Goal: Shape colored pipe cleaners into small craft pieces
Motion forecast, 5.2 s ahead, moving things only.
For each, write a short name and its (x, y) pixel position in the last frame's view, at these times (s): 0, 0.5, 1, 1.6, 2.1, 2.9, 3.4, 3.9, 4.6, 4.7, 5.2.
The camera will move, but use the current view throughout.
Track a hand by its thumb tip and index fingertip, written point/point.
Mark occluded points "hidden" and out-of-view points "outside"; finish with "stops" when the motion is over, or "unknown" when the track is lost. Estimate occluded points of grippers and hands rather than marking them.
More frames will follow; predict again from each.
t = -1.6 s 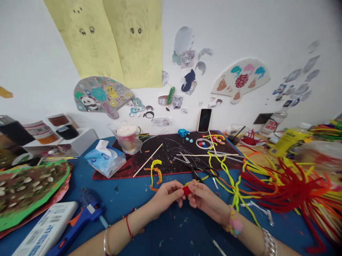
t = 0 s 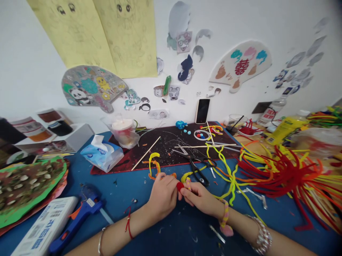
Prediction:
small folded red pipe cleaner piece: (180, 186) (185, 185) (187, 189) (187, 189) (192, 192) (187, 189) (188, 190) (183, 187) (186, 186) stops
left hand: (177, 185)/(179, 195) (184, 190)/(185, 192) (186, 192)/(184, 195) (185, 192)/(183, 197) (189, 197)/(189, 202) (185, 190)/(188, 201) (186, 191)/(187, 199) (178, 189)/(177, 192) (186, 193)/(190, 201) stops
right hand: (182, 189)/(182, 201) (187, 180)/(189, 187) (188, 182)/(191, 186) (187, 183)/(194, 192) (193, 183)/(199, 193) (191, 188)/(191, 188) (193, 189)/(196, 194) (186, 190)/(191, 195) (191, 185)/(190, 185) (191, 186)/(192, 188) (192, 186)/(198, 198)

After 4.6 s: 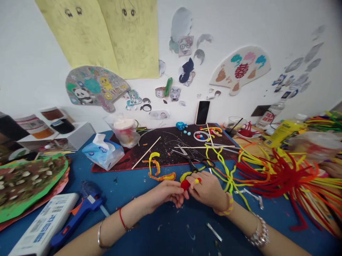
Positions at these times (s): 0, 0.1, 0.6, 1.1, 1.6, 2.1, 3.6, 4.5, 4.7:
small folded red pipe cleaner piece: (185, 185) (186, 187) (187, 185) (187, 188) (184, 182) (184, 181) (185, 195) (180, 192) (180, 191)
left hand: (185, 191)/(188, 199) (186, 193)/(189, 201) (186, 192)/(188, 201) (186, 192)/(189, 200) (178, 180)/(184, 187) (180, 182)/(182, 183) (183, 197)/(182, 198) (177, 192)/(181, 192) (177, 191)/(179, 192)
right hand: (190, 184)/(189, 184) (190, 185)/(191, 187) (191, 185)/(196, 196) (186, 179)/(192, 189) (187, 174)/(189, 187) (189, 183)/(185, 180) (188, 194)/(189, 195) (183, 197)/(182, 213) (182, 196)/(180, 212)

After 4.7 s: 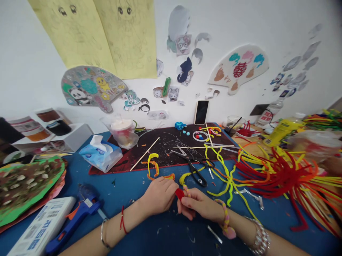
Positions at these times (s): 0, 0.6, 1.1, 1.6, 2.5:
small folded red pipe cleaner piece: (180, 193) (181, 205) (185, 192) (186, 196) (185, 189)
left hand: (176, 194)/(179, 194) (179, 205)/(174, 206) (182, 189)/(183, 202) (184, 197)/(182, 204) (183, 193)/(186, 201)
right hand: (181, 199)/(179, 215) (180, 215)/(178, 230) (189, 193)/(196, 205) (188, 189)/(199, 200) (190, 187)/(185, 186)

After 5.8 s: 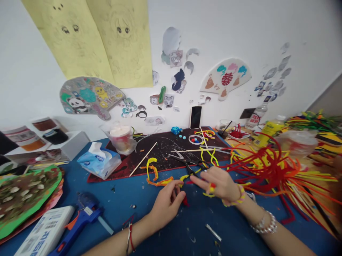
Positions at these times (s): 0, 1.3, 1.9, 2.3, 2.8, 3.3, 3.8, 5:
long red pipe cleaner: (235, 166) (186, 162) (198, 162) (196, 165) (194, 166) (196, 170) (196, 169) (197, 167)
left hand: (183, 193)/(185, 187) (165, 165)/(170, 169) (193, 196)/(192, 207) (192, 198)/(190, 208) (192, 200)/(189, 208) (194, 206)/(191, 214) (195, 208)/(193, 215) (198, 217)/(196, 222)

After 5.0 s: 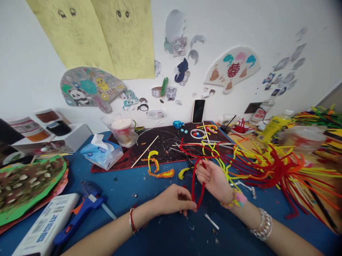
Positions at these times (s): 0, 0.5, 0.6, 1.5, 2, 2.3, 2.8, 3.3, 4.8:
long red pipe cleaner: (198, 160) (199, 160) (199, 159) (181, 152) (179, 155) (179, 155) (178, 156) (184, 159) (200, 180)
left hand: (198, 206)/(195, 211) (199, 208)/(189, 205) (198, 205)/(188, 202) (189, 190)/(190, 194) (188, 189)/(189, 197) (189, 192)/(190, 198) (185, 191)/(189, 197) (187, 196)/(189, 201) (190, 212)/(186, 214)
right hand: (203, 161)/(204, 165) (203, 161)/(203, 164) (202, 161)/(200, 164) (187, 185)/(188, 189) (187, 186)/(188, 190) (186, 186)/(188, 189) (186, 183)/(190, 189) (186, 187)/(187, 187) (207, 161)/(204, 163)

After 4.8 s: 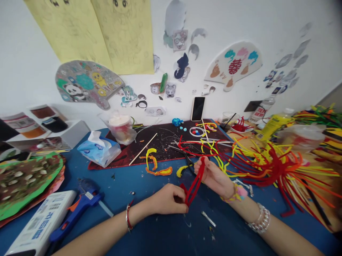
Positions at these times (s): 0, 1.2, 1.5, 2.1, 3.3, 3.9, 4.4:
long red pipe cleaner: (198, 178) (192, 173) (194, 186) (193, 182) (193, 189) (194, 186) (191, 187)
left hand: (187, 210)/(183, 212) (186, 202)/(186, 206) (185, 209)/(182, 212) (193, 191)/(200, 197) (201, 214)/(204, 213) (200, 208)/(203, 220) (195, 216)/(198, 207)
right hand: (205, 160)/(203, 161) (199, 162)/(189, 162) (200, 159)/(200, 168) (195, 165)/(192, 172) (193, 166)/(187, 172) stops

